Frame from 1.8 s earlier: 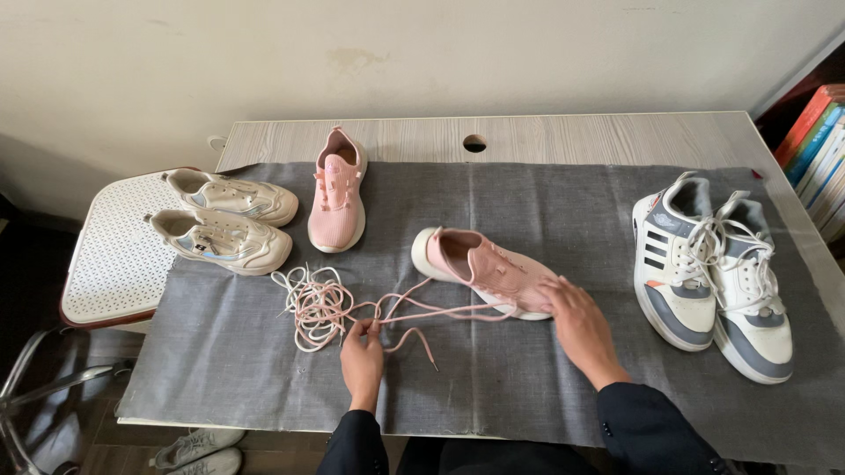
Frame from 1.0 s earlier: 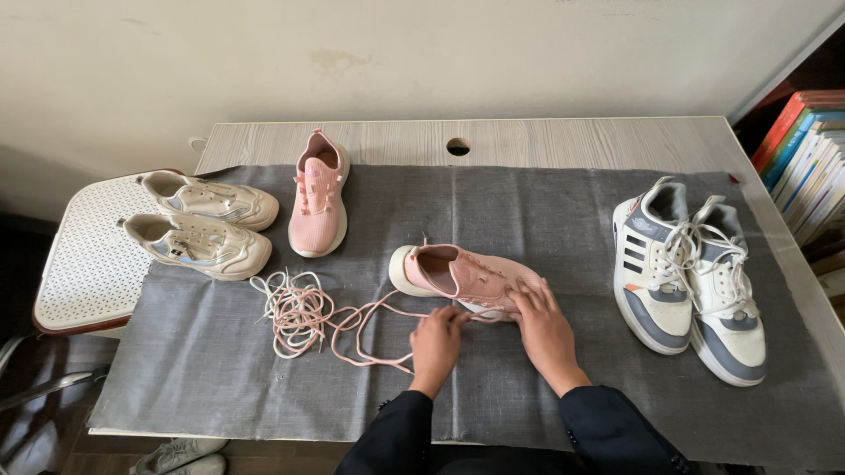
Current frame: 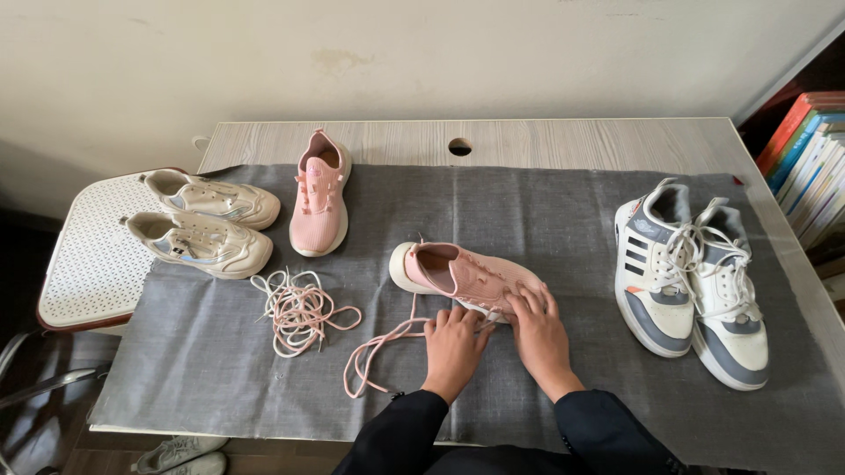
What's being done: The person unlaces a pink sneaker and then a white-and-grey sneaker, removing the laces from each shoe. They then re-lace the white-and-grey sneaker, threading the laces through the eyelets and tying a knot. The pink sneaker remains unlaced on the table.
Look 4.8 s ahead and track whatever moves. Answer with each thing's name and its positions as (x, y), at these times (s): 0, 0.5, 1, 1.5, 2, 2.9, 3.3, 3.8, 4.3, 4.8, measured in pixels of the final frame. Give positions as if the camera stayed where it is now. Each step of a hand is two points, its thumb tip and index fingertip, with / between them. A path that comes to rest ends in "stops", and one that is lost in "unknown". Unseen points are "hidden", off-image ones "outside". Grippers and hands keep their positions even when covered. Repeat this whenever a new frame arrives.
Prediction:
pink knit sneaker: (467, 277) (467, 278) (468, 277) (468, 278) (467, 277) (471, 278) (471, 281) (467, 278) (422, 223) (373, 205)
pink shoelace: (387, 343) (399, 324) (385, 331) (391, 335) (396, 333) (395, 339) (396, 340) (392, 355) (389, 374) (409, 397)
left hand: (487, 328)/(478, 318) (389, 323)/(389, 325) (444, 321)/(441, 304) (471, 326)/(471, 321) (382, 324)/(381, 325) (478, 328)/(474, 327) (412, 343)/(410, 328) (422, 338)/(418, 320) (416, 341)/(408, 348) (369, 260)/(343, 235)
right hand: (513, 316)/(510, 293) (511, 318)/(512, 295) (509, 317)/(509, 293) (509, 319)/(509, 294) (509, 319)/(510, 296) (506, 321)/(515, 292) (513, 322)/(524, 286) (495, 319)/(522, 273) (425, 265)/(462, 236) (381, 240)/(408, 222)

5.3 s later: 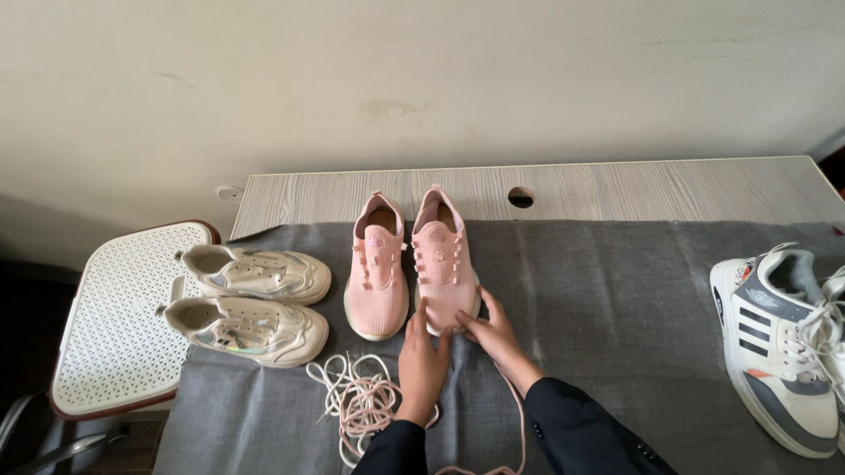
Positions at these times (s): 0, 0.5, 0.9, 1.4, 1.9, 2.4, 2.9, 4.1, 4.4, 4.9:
pink knit sneaker: (444, 261) (431, 259) (452, 283) stops
pink shoelace: (515, 429) (515, 429) (515, 429) (515, 429) (515, 429) (515, 429) (515, 429) (515, 429) (515, 429) outside
white-and-grey sneaker: (775, 350) (775, 350) (775, 350) (775, 350) (775, 350) (799, 356) (794, 349) (701, 390) stops
left hand: (448, 329)/(420, 299) (455, 356)/(430, 313) (494, 410)/(477, 363) (592, 446)/(584, 398) outside/(769, 458) outside outside/(801, 425) outside outside outside
right hand: (459, 311)/(480, 287) (454, 321)/(470, 292) (528, 382)/(534, 359) (641, 437)/(654, 410) outside outside outside outside/(797, 470) outside outside

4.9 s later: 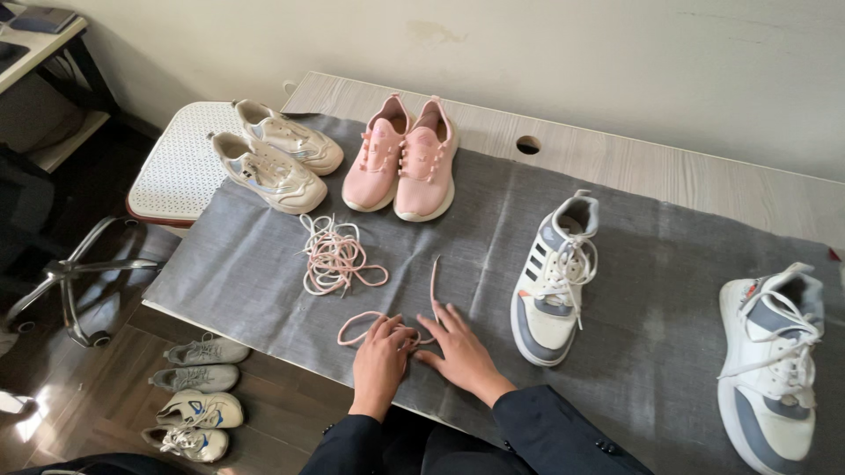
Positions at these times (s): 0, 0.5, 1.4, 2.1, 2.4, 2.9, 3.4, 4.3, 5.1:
pink shoelace: (393, 331) (372, 300) (337, 249) (315, 258) stops
white-and-grey sneaker: (554, 280) (554, 280) (554, 280) (554, 280) (528, 276) (516, 286) (497, 308) (495, 315) (496, 317)
white shoelace: (568, 268) (568, 268) (568, 268) (568, 268) (568, 268) (568, 268) (568, 268) (508, 296) (515, 286)
left hand: (409, 343)/(413, 330) (341, 297)/(350, 291) (326, 272)/(317, 242) (442, 305)/(454, 278) (477, 328)/(488, 292) (486, 334)/(482, 294) (472, 314)/(469, 289) (509, 277)/(508, 267) (502, 261)/(507, 260)
right hand: (416, 358)/(420, 316) (357, 291)/(358, 285) (343, 267)/(338, 243) (482, 283)/(491, 266) (505, 291)/(557, 279) (493, 305)/(550, 287) (497, 315)/(522, 307) (535, 286)/(521, 280) (546, 279)/(546, 276)

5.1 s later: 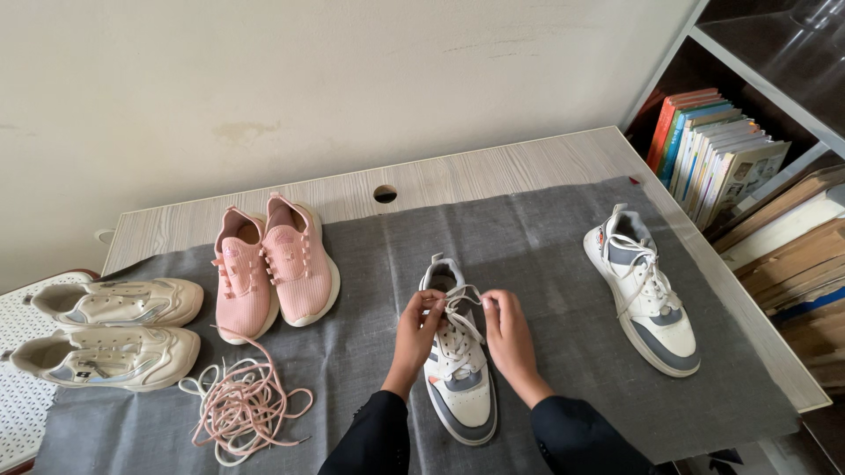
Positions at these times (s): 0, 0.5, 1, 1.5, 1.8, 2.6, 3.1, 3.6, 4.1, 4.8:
left hand: (441, 303)/(445, 299) (442, 322)/(445, 302) (447, 320)/(449, 301) (465, 331)/(449, 323) (453, 327)/(449, 323) (441, 326)/(436, 325) (445, 334)/(443, 331) (387, 350)/(387, 351) (447, 328)/(436, 305) (393, 330)/(392, 333)
right hand: (486, 301)/(484, 297) (465, 329)/(468, 320) (485, 324)/(482, 321) (481, 315)/(480, 309) (455, 317)/(450, 301) (459, 314)/(453, 304) (456, 319)/(450, 313) (452, 318)/(452, 308) stops

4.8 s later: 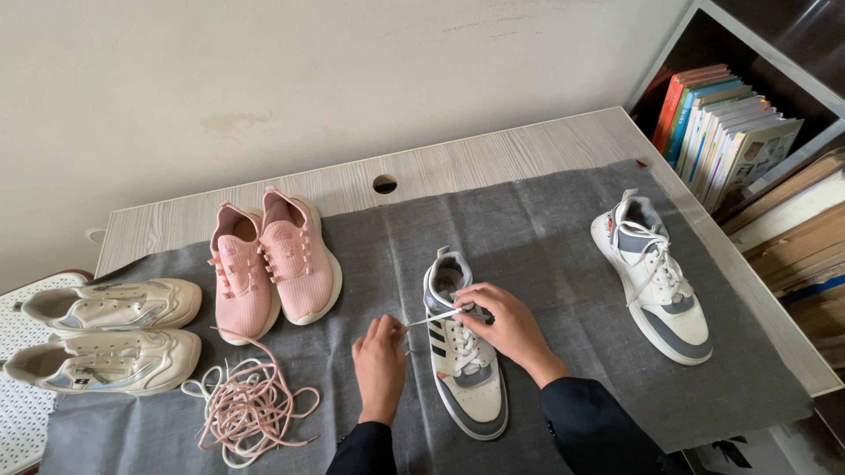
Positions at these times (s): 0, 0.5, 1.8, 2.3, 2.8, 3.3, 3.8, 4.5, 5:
white shoelace: (450, 318) (456, 321) (457, 332) (460, 334) (460, 335) (470, 326) (468, 335) (470, 330) (467, 326)
left hand: (398, 330)/(397, 333) (450, 338)/(435, 314) (416, 345)/(431, 327) (463, 370)/(473, 362) (437, 308)/(445, 289) (439, 326)/(448, 297) (459, 335)/(451, 302) (456, 333)/(450, 303) (464, 322)/(454, 307)
right hand: (456, 318)/(458, 306) (456, 319)/(457, 301) (471, 330)/(474, 306) (471, 329)/(477, 316) (470, 341)/(478, 337) (536, 348)/(544, 347) (489, 335)/(496, 316) (501, 337)/(507, 333) (471, 313)/(467, 303)

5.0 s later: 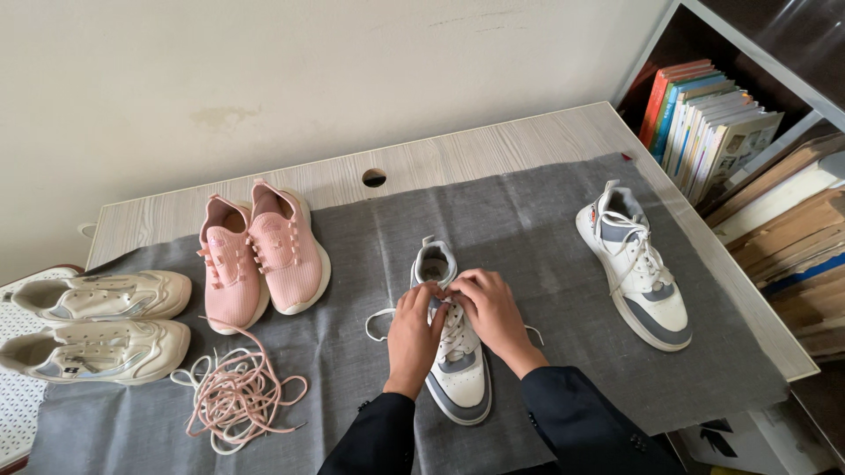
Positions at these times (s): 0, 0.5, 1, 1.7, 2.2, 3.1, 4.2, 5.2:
left hand: (448, 305)/(438, 291) (446, 305)/(437, 299) (442, 309)/(437, 297) (447, 314)/(442, 302) (447, 307)/(444, 306) (401, 329)/(391, 337) (351, 348)/(352, 328) (423, 296)/(425, 287)
right hand: (455, 298)/(451, 288) (457, 294)/(452, 285) (453, 294)/(450, 287) (454, 297)/(451, 298) (454, 303)/(450, 298) (488, 299)/(499, 304) (550, 290)/(552, 277) (439, 291)/(448, 284)

